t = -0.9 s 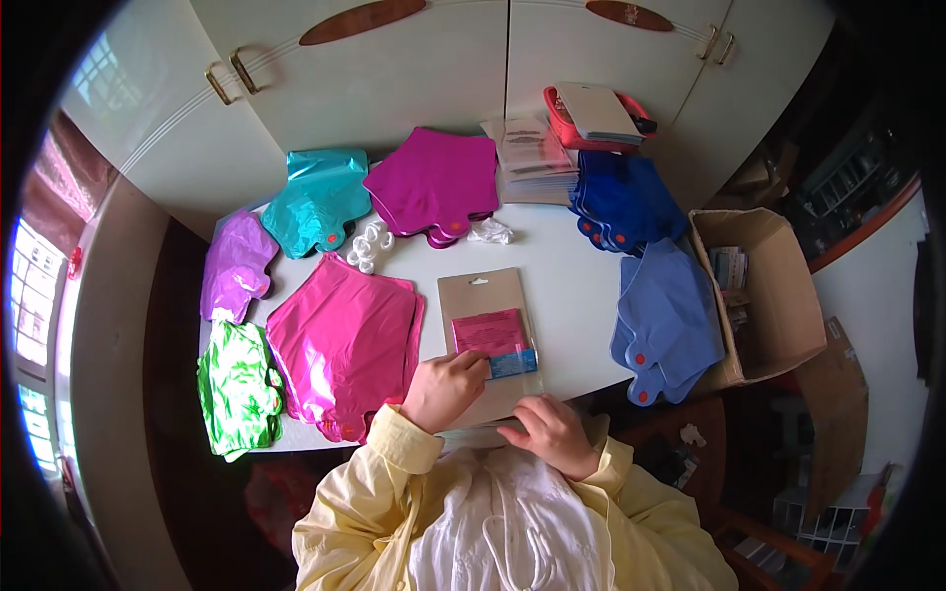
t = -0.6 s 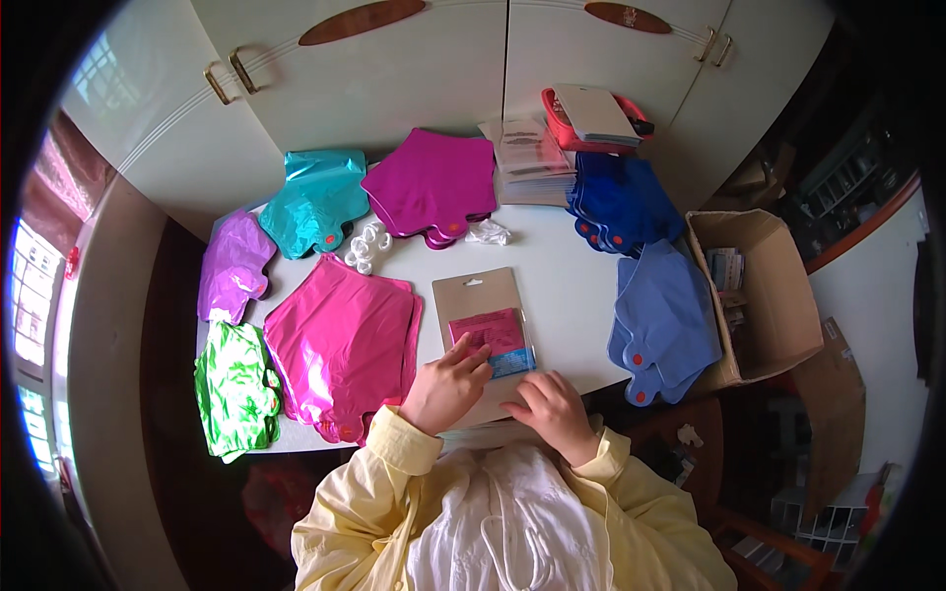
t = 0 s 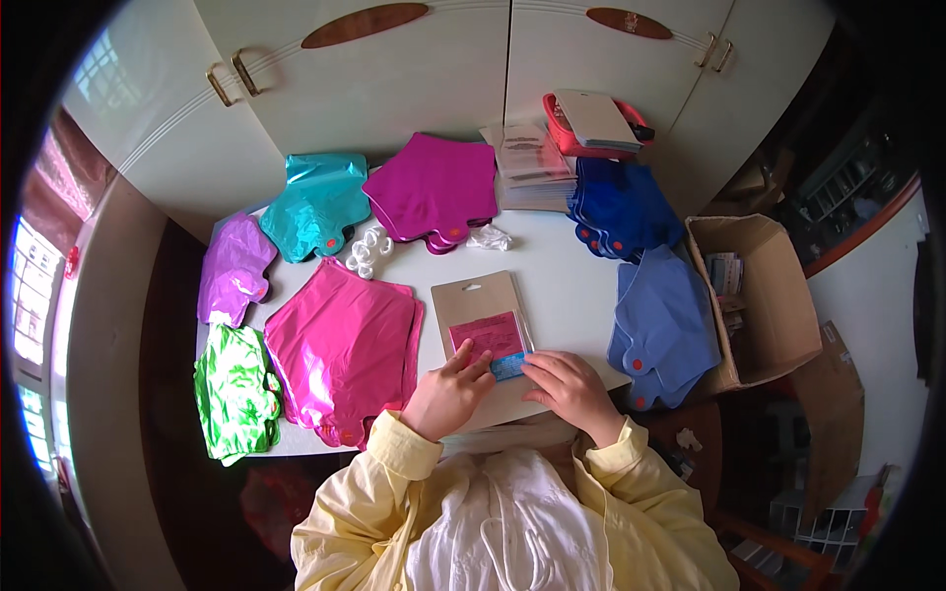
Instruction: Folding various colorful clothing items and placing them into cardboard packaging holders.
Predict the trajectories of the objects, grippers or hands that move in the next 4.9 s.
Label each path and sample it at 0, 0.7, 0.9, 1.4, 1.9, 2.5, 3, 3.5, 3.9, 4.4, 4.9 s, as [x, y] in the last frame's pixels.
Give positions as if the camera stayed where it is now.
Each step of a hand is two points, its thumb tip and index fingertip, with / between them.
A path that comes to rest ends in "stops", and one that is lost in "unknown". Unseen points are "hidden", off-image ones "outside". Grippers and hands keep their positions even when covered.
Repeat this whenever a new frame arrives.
cardboard-backed clear packet with folded pink item: [483, 327] [483, 328] [482, 326] [481, 327] [482, 329] [482, 335] [480, 349] [481, 359] [481, 359] [475, 347] [505, 358]
left hand: [477, 384]/[479, 376] [476, 387]/[480, 380] [479, 390]/[483, 384] [481, 392]/[488, 382] [523, 400]/[524, 390] [517, 409]/[519, 403] [416, 435]/[411, 426] [450, 425]/[449, 423] [451, 413]/[436, 402] [460, 405]/[442, 400] [483, 420]/[462, 407]
right hand: [530, 395]/[529, 367] [532, 379]/[529, 363] [531, 378]/[527, 364] [532, 376]/[526, 365] [544, 371]/[527, 365] [544, 385]/[527, 370] [531, 418]/[526, 387] [531, 409]/[534, 397] [531, 390]/[531, 382] [531, 395]/[546, 362] [542, 418]/[529, 416]

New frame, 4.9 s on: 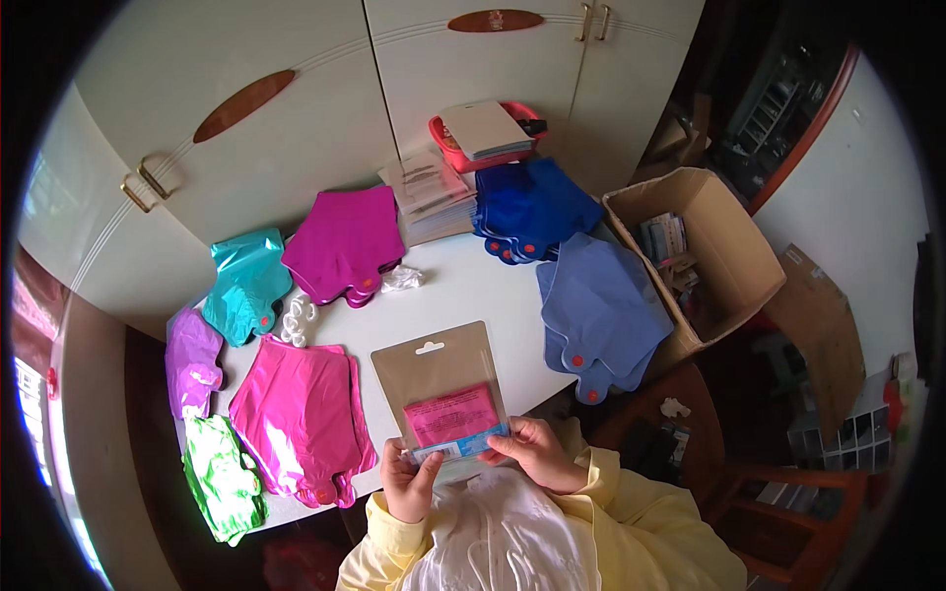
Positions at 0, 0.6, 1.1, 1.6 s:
cardboard-backed clear packet with folded pink item: [440, 392] [452, 398] [454, 404] [666, 264]
left hand: [437, 453]/[414, 447] [424, 454]/[416, 451] [407, 453]/[416, 458] [390, 449]/[413, 449]
right hand: [491, 439]/[480, 440] [500, 443]/[491, 449] [505, 449]/[503, 458] [693, 311]/[675, 305]

